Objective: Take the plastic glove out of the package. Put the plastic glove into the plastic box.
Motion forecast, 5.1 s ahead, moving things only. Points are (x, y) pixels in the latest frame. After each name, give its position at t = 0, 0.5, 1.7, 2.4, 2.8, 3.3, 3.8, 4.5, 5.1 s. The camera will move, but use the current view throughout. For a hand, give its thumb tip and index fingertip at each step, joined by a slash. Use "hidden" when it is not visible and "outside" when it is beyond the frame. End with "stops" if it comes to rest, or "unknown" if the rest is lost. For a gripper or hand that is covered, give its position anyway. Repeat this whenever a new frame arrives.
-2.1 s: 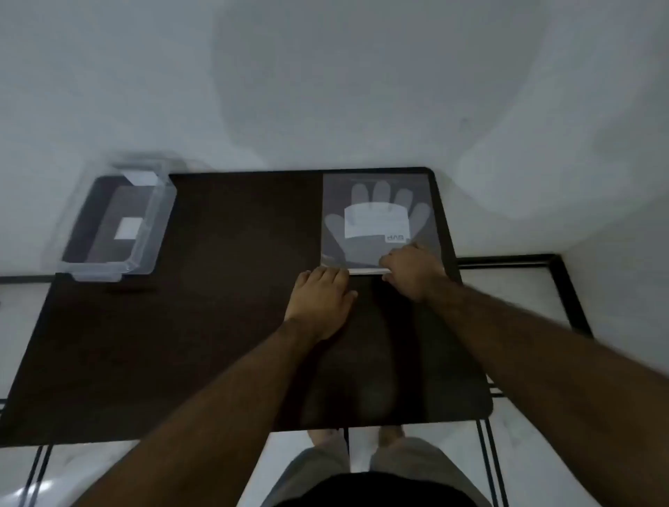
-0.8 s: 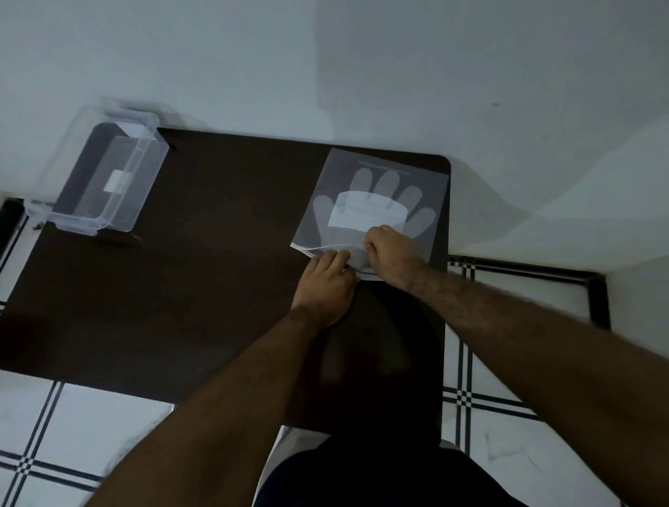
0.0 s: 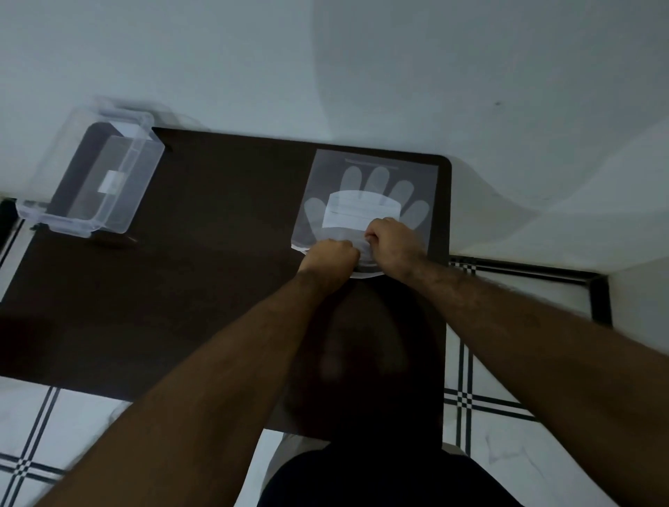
clear plastic zip package with white label: (365, 211) (359, 211) (358, 201) (351, 204) stops
translucent plastic glove: (358, 217) (353, 219) (312, 342) (304, 344) (306, 341) (311, 336) (315, 334) stops
left hand: (348, 259)/(347, 259) (346, 259)/(347, 252) (289, 399)/(289, 404) (264, 419)/(259, 408) (222, 388)/(229, 386) (251, 376)/(257, 372) (268, 367)/(276, 366) (271, 369)/(277, 367) (271, 373)/(275, 371)
right hand: (369, 235)/(369, 240) (357, 218)/(361, 208) (329, 248)/(333, 224) (294, 385)/(305, 367) (251, 389)/(262, 386) (267, 370)/(269, 378) (270, 371)/(273, 373) (279, 365)/(281, 364) (282, 367)/(290, 366)

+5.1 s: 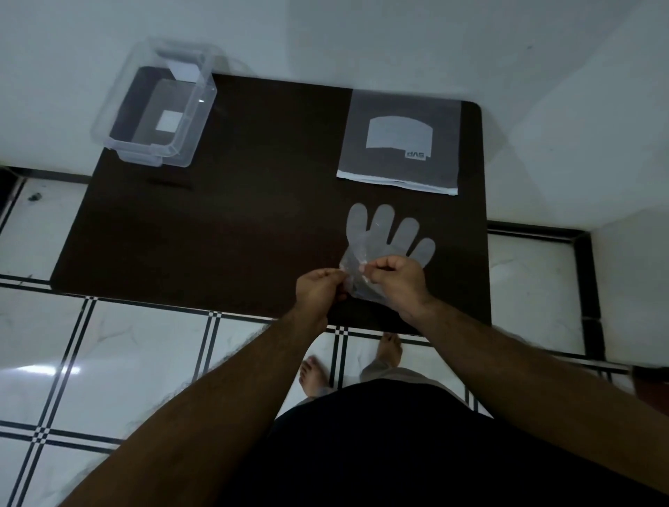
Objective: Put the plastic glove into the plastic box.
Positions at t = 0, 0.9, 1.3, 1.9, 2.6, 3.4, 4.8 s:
translucent plastic glove: (383, 250) (422, 224) (452, 177) outside outside outside (171, 112)
translucent plastic glove: (366, 277) (376, 267) (376, 268) (362, 241) stops
left hand: (347, 278)/(349, 278) (357, 270)/(351, 246) (369, 216)/(355, 178) outside outside outside (135, 137)/(144, 128)
right hand: (363, 267)/(367, 269) (418, 198)/(424, 200) (443, 138)/(448, 139) outside outside outside (172, 149)/(184, 146)

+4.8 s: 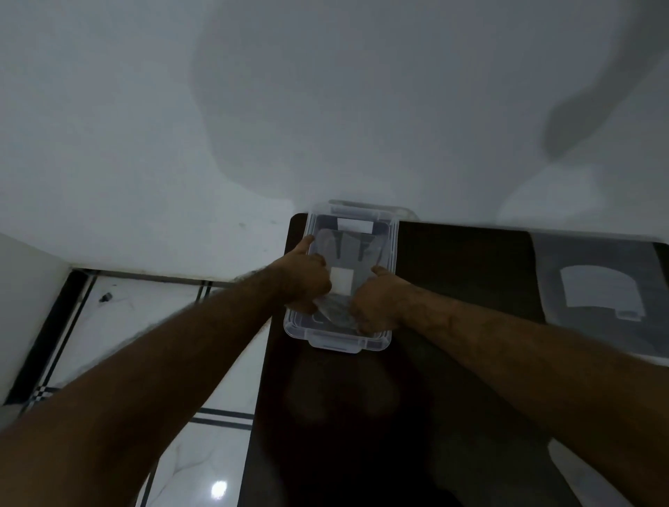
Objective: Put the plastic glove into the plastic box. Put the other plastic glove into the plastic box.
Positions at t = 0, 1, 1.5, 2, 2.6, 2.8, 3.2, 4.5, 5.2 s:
translucent plastic glove: (345, 274) (342, 280) (348, 285) (347, 295) stops
translucent plastic glove: (587, 481) (587, 481) (587, 481) (587, 481) (610, 463) (598, 464) outside (354, 194) (356, 223)
left hand: (310, 309)/(314, 293) (327, 272)/(327, 250) (332, 264)/(348, 238) (453, 390)/(455, 360) outside outside outside (306, 144)/(309, 145) (305, 265)/(307, 261)
right hand: (361, 328)/(362, 314) (357, 298)/(356, 275) (356, 280)/(364, 270) (483, 408)/(469, 392) outside outside outside (389, 136)/(384, 136) (374, 259)/(371, 260)

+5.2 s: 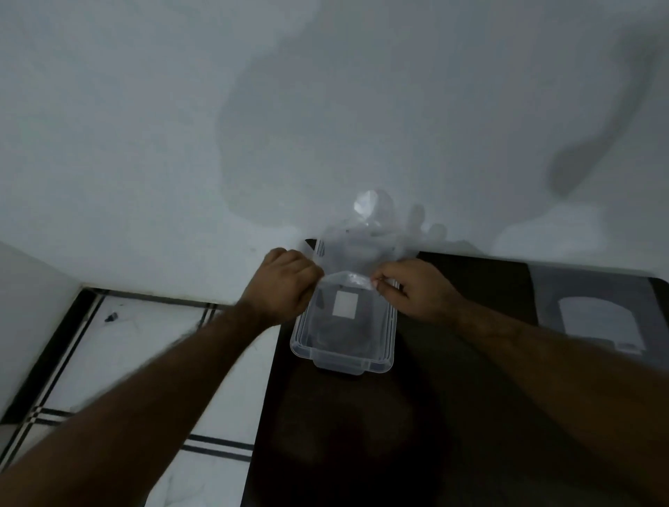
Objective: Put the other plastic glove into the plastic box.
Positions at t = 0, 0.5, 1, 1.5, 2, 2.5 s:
translucent plastic glove: (361, 248) (353, 284) (350, 298) (344, 300) stops
left hand: (312, 285)/(314, 281) (315, 314)/(313, 313) (318, 331)/(318, 323) (317, 332)/(309, 325) (321, 322)/(324, 314) (323, 299)/(330, 284)
right hand: (377, 281)/(374, 282) (371, 315)/(368, 315) (362, 342)/(369, 334) (360, 346)/(362, 342) (360, 337)/(360, 328) (362, 318)/(362, 303)

